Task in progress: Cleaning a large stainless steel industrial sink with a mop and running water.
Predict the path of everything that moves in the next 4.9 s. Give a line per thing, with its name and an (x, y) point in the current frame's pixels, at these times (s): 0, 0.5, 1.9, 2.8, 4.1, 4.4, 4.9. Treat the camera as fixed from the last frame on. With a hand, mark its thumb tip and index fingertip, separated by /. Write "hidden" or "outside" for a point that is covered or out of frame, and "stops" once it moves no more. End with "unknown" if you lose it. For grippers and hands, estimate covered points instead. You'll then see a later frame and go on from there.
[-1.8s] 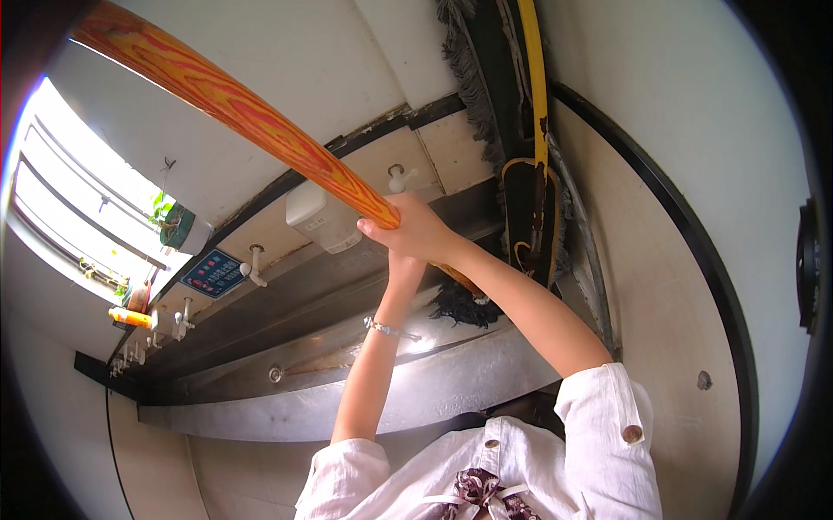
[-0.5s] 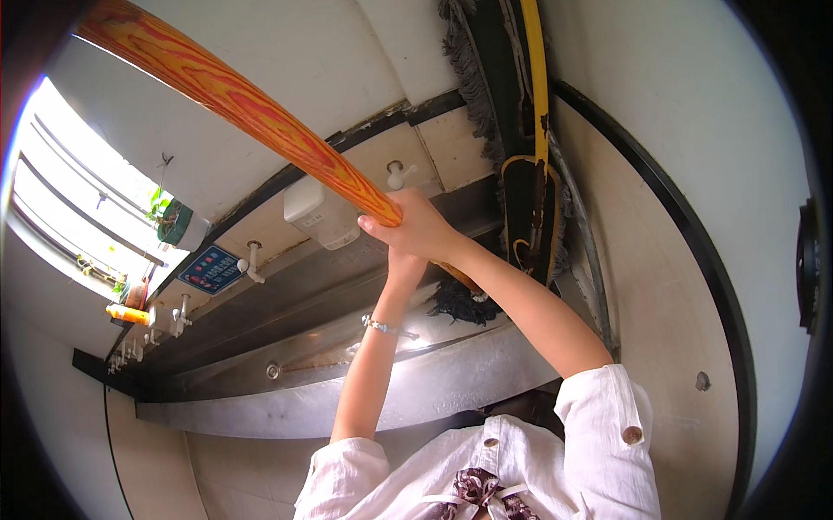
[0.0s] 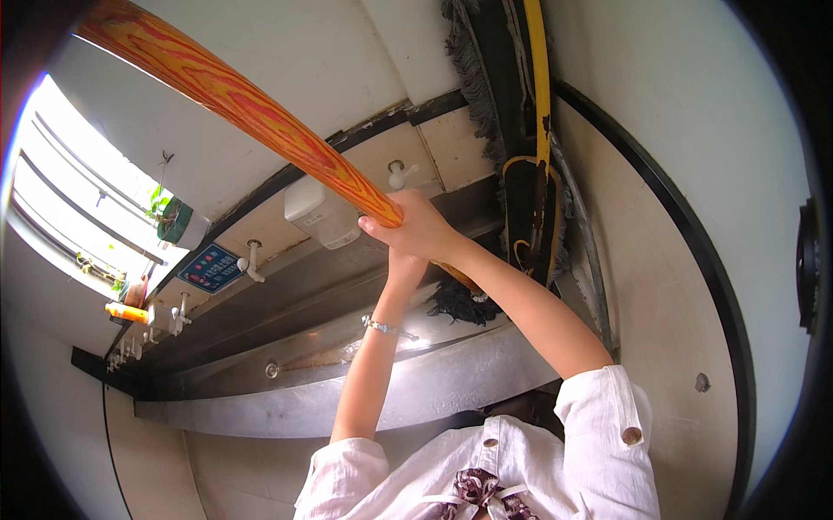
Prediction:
string mop with orange handle: (414, 238) (413, 238) (415, 240) (395, 229) (437, 214) (446, 233) (305, 269)
right hand: (363, 224)/(368, 220) (363, 224)/(366, 219) (363, 227)/(376, 225) (305, 184)/(327, 172) (341, 164)/(385, 173) (407, 163)/(425, 153) (409, 204)/(403, 188)

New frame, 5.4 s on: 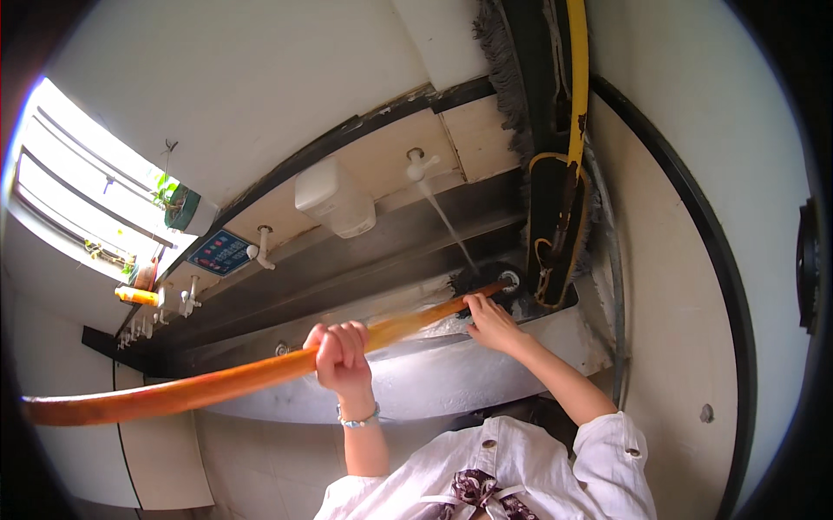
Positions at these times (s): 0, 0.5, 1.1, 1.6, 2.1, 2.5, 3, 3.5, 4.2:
string mop with orange handle: (394, 329) (350, 415) (400, 377) (390, 472) (458, 492) (452, 515) (404, 485) (383, 449) (385, 446)
left hand: (321, 335)/(335, 359) outside/(241, 518) (242, 496)/(213, 482) unknown
right hand: (471, 326)/(466, 300) (407, 357)/(405, 356) (432, 348)/(430, 342) (428, 384)/(430, 379) (480, 428)/(478, 422) (461, 451)/(460, 448) (436, 424)/(425, 421) (450, 167)/(440, 138) (427, 357)/(435, 367)

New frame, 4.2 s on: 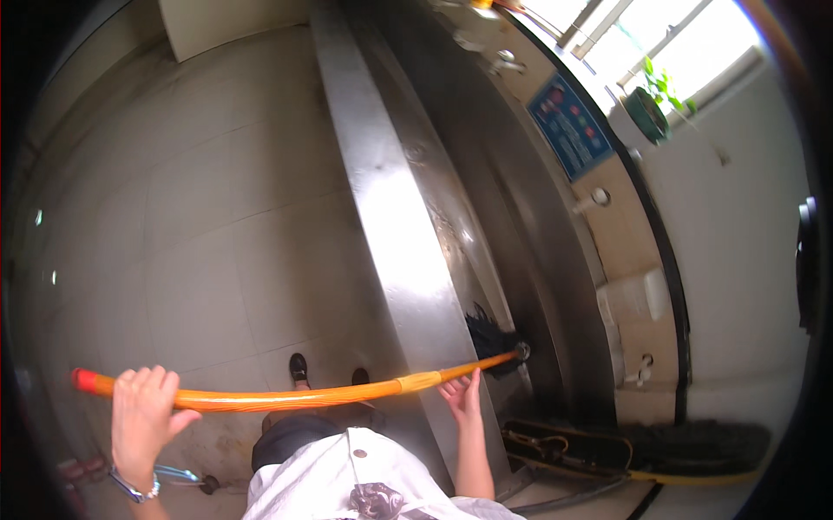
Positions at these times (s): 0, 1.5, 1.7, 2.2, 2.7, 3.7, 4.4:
string mop with orange handle: (416, 382) (188, 157) (182, 124) (193, 89) (219, 48) (237, 0) outside
left hand: (195, 409)/(164, 402) (79, 256)/(76, 261) (81, 198)/(78, 198) (112, 115)/(110, 117) (136, 80)/(135, 83) (173, 21)/(171, 23) (173, 6)/(171, 7)
right hand: (475, 370)/(458, 372) (223, 138)/(225, 143) (215, 114)/(222, 121) (221, 96)/(228, 98) (236, 45)/(246, 47) (245, 1)/(257, 0) outside

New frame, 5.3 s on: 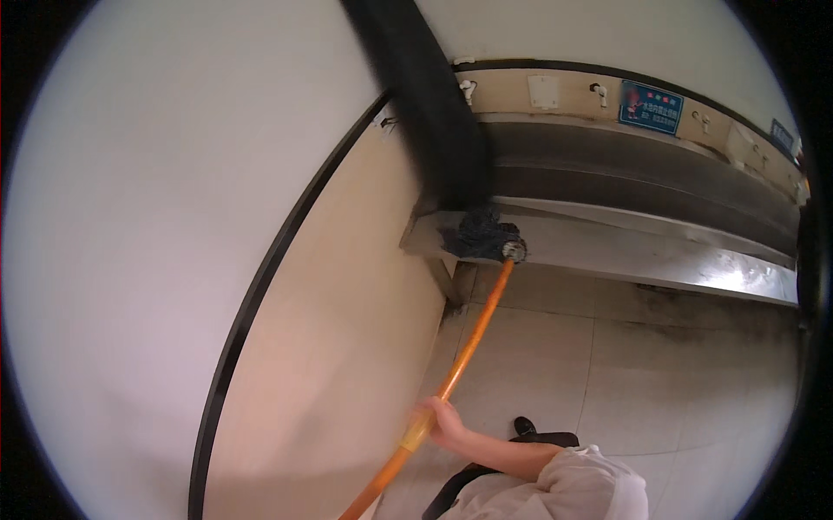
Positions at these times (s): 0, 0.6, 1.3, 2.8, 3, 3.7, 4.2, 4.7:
string mop with orange handle: (418, 430) (586, 365) (604, 345) (367, 399) (393, 409) (561, 393) (713, 336) (776, 296)
left hand: outside (342, 483)/(340, 483) (377, 434)/(373, 441) unknown
right hand: (424, 401)/(425, 403) (594, 344)/(592, 346) (610, 330)/(611, 335) (371, 377)/(377, 380) (400, 386)/(403, 387) (575, 372)/(570, 372) (699, 325)/(694, 329) (750, 300)/(748, 301)

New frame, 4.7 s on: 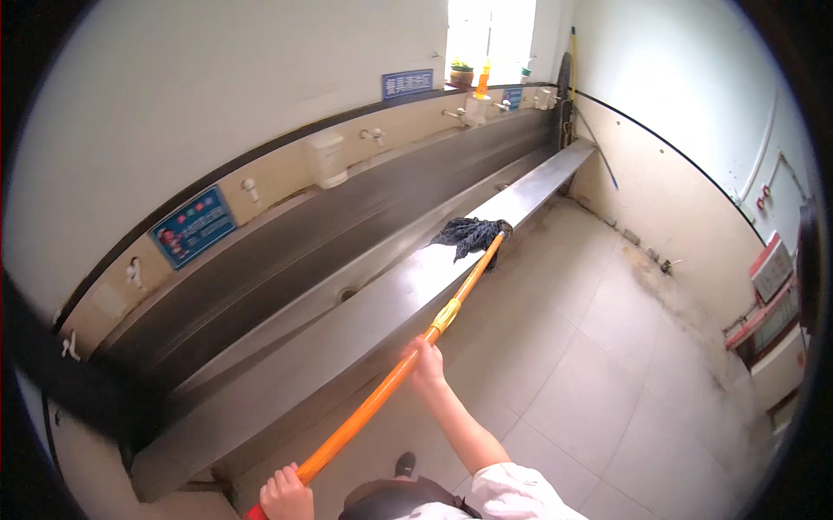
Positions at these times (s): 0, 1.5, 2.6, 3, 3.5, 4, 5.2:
string mop with orange handle: (446, 316) (589, 169) (608, 143) (608, 142) (611, 147) (615, 155) (618, 198)
left hand: (294, 470)/(292, 480) (579, 220)/(574, 213) (618, 168)/(612, 168) (620, 165)/(614, 163) (628, 170)/(628, 168) (654, 195)/(655, 190) (705, 232)/(706, 231)
right hand: (416, 338)/(417, 337) (571, 196)/(571, 201) (599, 164)/(600, 167) (601, 155)/(598, 160) (598, 155)/(597, 159) (599, 162)/(599, 168) (611, 193)/(609, 201)

